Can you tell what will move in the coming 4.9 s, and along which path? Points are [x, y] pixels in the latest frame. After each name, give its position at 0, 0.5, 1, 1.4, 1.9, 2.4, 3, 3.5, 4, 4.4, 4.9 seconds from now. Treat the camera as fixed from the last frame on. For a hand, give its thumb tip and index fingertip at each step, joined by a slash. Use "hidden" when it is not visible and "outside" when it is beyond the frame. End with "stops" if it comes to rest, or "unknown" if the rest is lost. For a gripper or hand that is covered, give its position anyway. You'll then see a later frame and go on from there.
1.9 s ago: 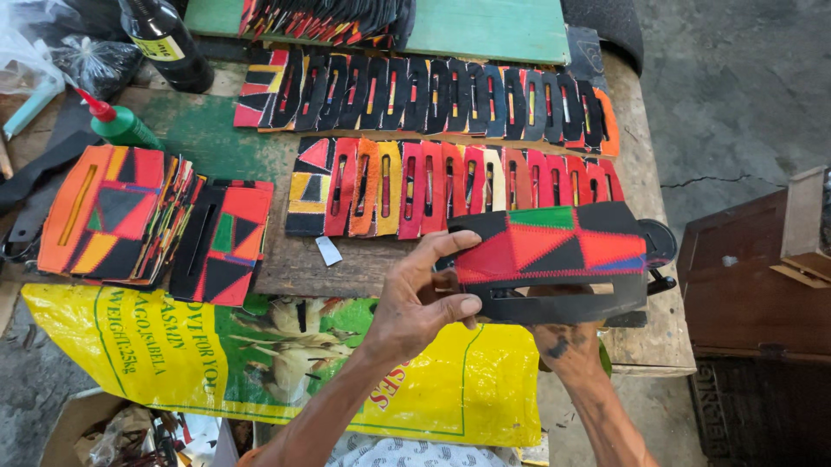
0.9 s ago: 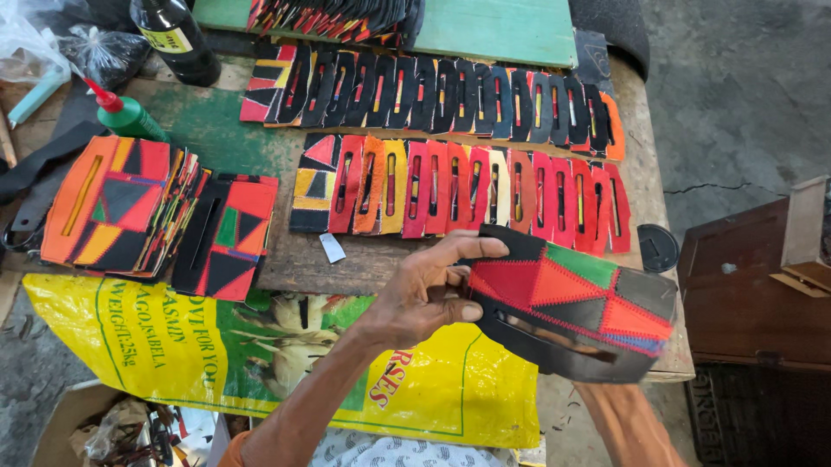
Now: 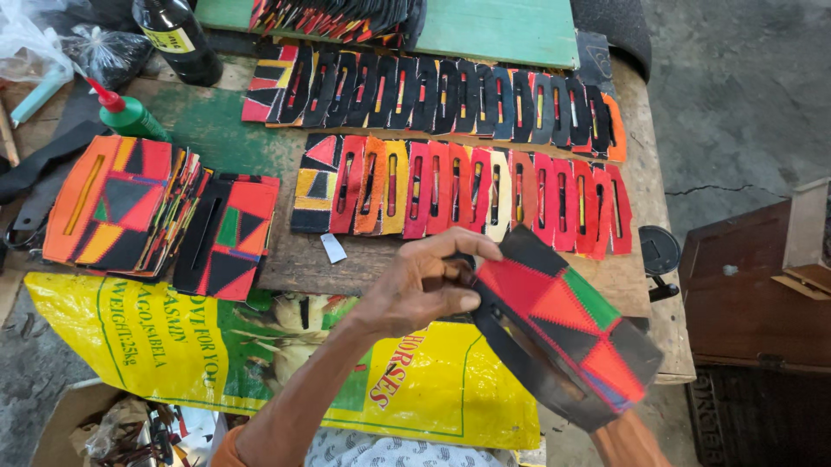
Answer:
patchwork leather piece with black slotted handle: [561, 327] [545, 329] [531, 330] [522, 328] [522, 326] [519, 321] [398, 229] [375, 238] [435, 268] [491, 292] [493, 296]
left hand: [477, 304]/[489, 257] [477, 302]/[483, 270] [483, 319]/[488, 267] [479, 315]/[484, 262] [475, 324]/[487, 260] [473, 320]/[484, 258] [372, 253]/[358, 175] [352, 258]/[336, 185] [393, 290]/[391, 213] [448, 300]/[447, 231] [449, 305]/[453, 235]
right hand: [541, 327]/[546, 294] [538, 326]/[534, 298] [526, 308]/[518, 282] [526, 310]/[513, 287] [522, 297]/[507, 279] [519, 296]/[501, 279] [470, 265]/[463, 258] [456, 263]/[452, 263] [477, 262]/[482, 243] [490, 296]/[475, 280] [491, 290]/[477, 274]

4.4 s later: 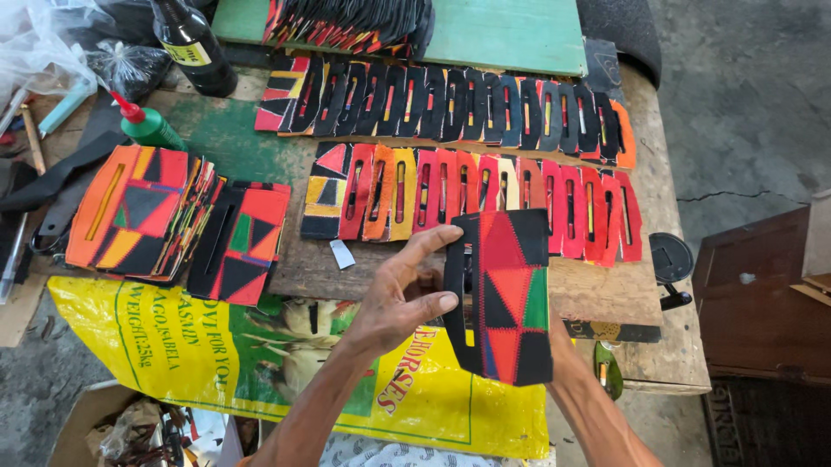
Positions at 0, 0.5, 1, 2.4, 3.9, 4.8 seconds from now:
patchwork leather piece with black slotted handle: [500, 297] [502, 302] [508, 310] [504, 300] [328, 309] [321, 309]
left hand: [457, 305]/[457, 236] [458, 310]/[463, 240] [469, 320]/[474, 253] [455, 328]/[463, 253] [289, 376]/[273, 283] [264, 396]/[273, 286]
right hand: [499, 301]/[485, 285] [501, 296]/[487, 279] [508, 275]/[492, 258] [504, 286]/[484, 269] [360, 310]/[349, 288] [361, 305]/[354, 287]

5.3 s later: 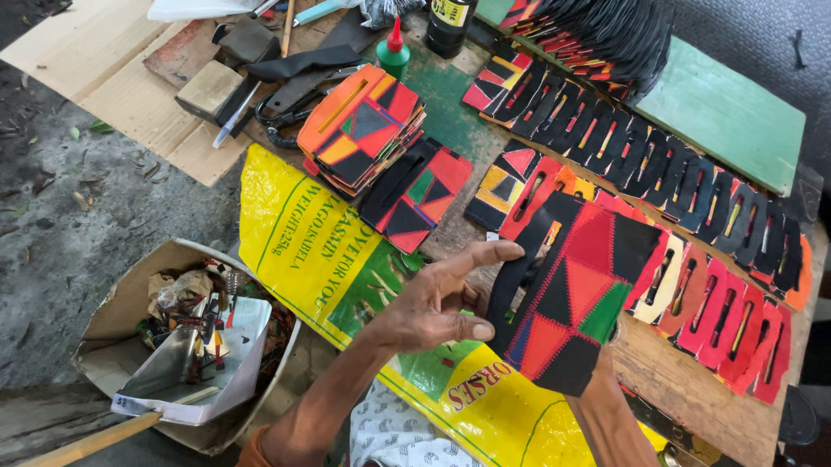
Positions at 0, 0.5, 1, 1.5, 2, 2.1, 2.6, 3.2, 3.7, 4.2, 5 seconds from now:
patchwork leather piece with black slotted handle: [571, 292] [579, 305] [585, 307] [601, 343] [580, 357] [585, 356] [625, 382] [612, 367] [625, 364] [645, 352] [600, 30]
left hand: [493, 341]/[515, 251] [490, 343]/[526, 261] [509, 309]/[515, 273] [522, 311]/[524, 295] [525, 306]/[531, 290] [527, 302]/[532, 287] [573, 319]/[577, 308] [603, 327]/[609, 314] [616, 321]/[622, 311] [616, 293]/[626, 282] [551, 29]/[557, 19]
right hand: [580, 281]/[554, 267] [567, 289]/[548, 276] [572, 298]/[554, 287] [567, 302]/[555, 296] [552, 295]/[548, 278] [566, 289]/[559, 277] [596, 328]/[589, 309] [622, 354]/[599, 328] [621, 362]/[606, 343] [632, 367]/[612, 349] [643, 381]/[644, 373]

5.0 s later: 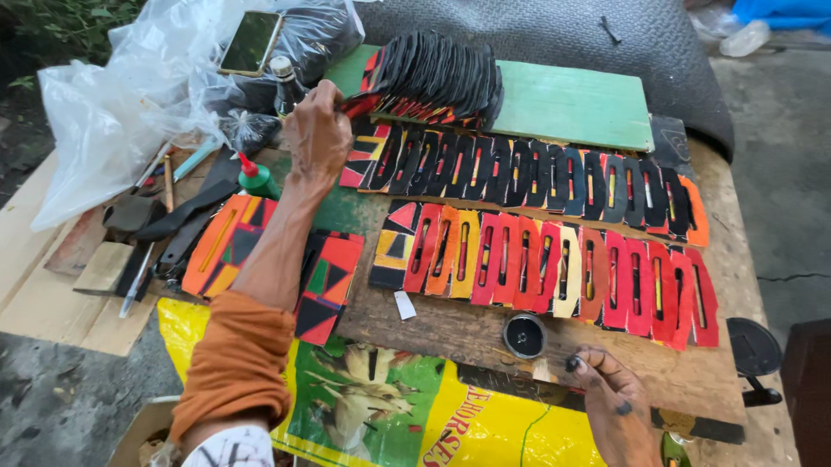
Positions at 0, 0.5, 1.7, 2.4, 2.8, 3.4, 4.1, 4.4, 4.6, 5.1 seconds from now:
patchwork leather piece with black slotted handle: [353, 105] [363, 146] [343, 142] [334, 156] stops
patchwork leather piece with black slotted handle: [328, 285] [328, 285] [328, 285] [328, 285] [299, 297] [290, 297] [388, 372] [475, 374] [493, 380] [495, 382]
small black dye dauber: [573, 365] [567, 364] [554, 365] [547, 339] hidden hidden [513, 325] hidden hidden hidden
left hand: [339, 106]/[336, 98] [352, 160]/[351, 153] [341, 178]/[343, 177] [323, 238]/[331, 204] [316, 276]/[332, 230] [305, 279]/[306, 265] [378, 403]/[371, 316] [465, 402]/[467, 354] [488, 407]/[487, 351] [492, 410]/[491, 352]
right hand: [581, 367]/[581, 358] [577, 368]/[578, 358] [560, 370]/[560, 362] [550, 346]/[552, 338] [505, 323]/[497, 319] [506, 327]/[503, 325] [518, 330]/[513, 321] [527, 349]/[529, 346] [534, 357]/[526, 340] [538, 358]/[524, 335]

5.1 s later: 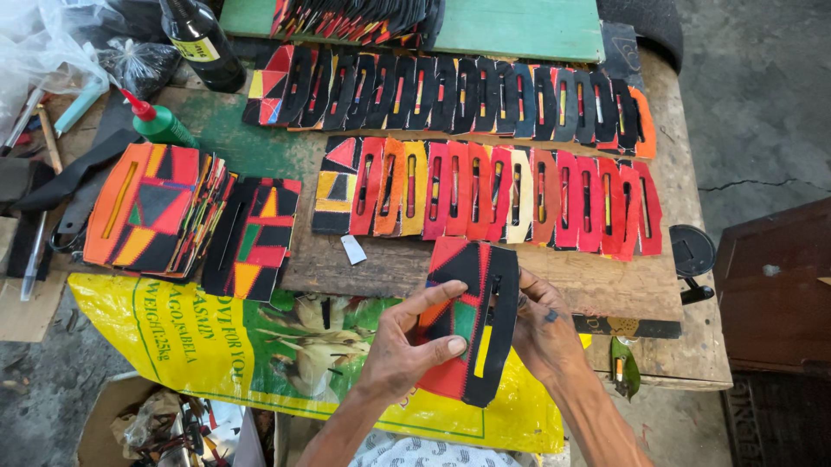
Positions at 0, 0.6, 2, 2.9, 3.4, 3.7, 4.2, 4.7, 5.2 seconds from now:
patchwork leather piece with black slotted handle: [469, 320] [469, 323] [469, 277] [481, 262] [511, 255] [515, 256] [516, 263] [548, 304] [553, 300]
left hand: [465, 347]/[463, 290] [463, 349]/[463, 290] [468, 324]/[456, 251] [468, 314]/[457, 250] [468, 306]/[461, 257] [471, 307]/[465, 258] [466, 306]/[459, 256] [464, 307]/[476, 255] [470, 303]/[485, 253]
right hand: [511, 292]/[496, 271] [512, 289]/[496, 273] [501, 310]/[493, 292] [504, 315]/[498, 301] [507, 309]/[505, 294] [510, 319]/[509, 287] [508, 316]/[498, 267] [514, 315]/[513, 291] [521, 308]/[516, 280]

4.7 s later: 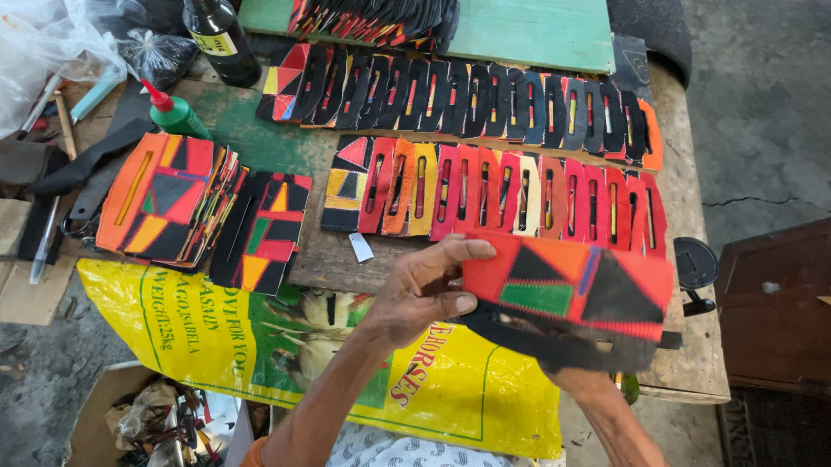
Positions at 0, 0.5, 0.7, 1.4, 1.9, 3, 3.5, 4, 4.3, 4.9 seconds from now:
patchwork leather piece with black slotted handle: [565, 304] [570, 299] [570, 305] [556, 325] [550, 324] [524, 340] [521, 337] stops
left hand: [475, 307]/[488, 256] [481, 302]/[497, 254] [482, 302]/[495, 259] [482, 280]/[478, 268] [485, 317]/[492, 271] [483, 315]/[488, 264] [477, 314]/[484, 261] [484, 317]/[490, 259] stops
right hand: [520, 318]/[520, 294] [528, 311]/[524, 283] [512, 317]/[521, 287] [537, 316]/[533, 292] [527, 309]/[529, 282] [512, 288]/[501, 269] [508, 294]/[499, 277] [516, 292]/[504, 272] [520, 284]/[505, 267] [518, 293]/[502, 277]

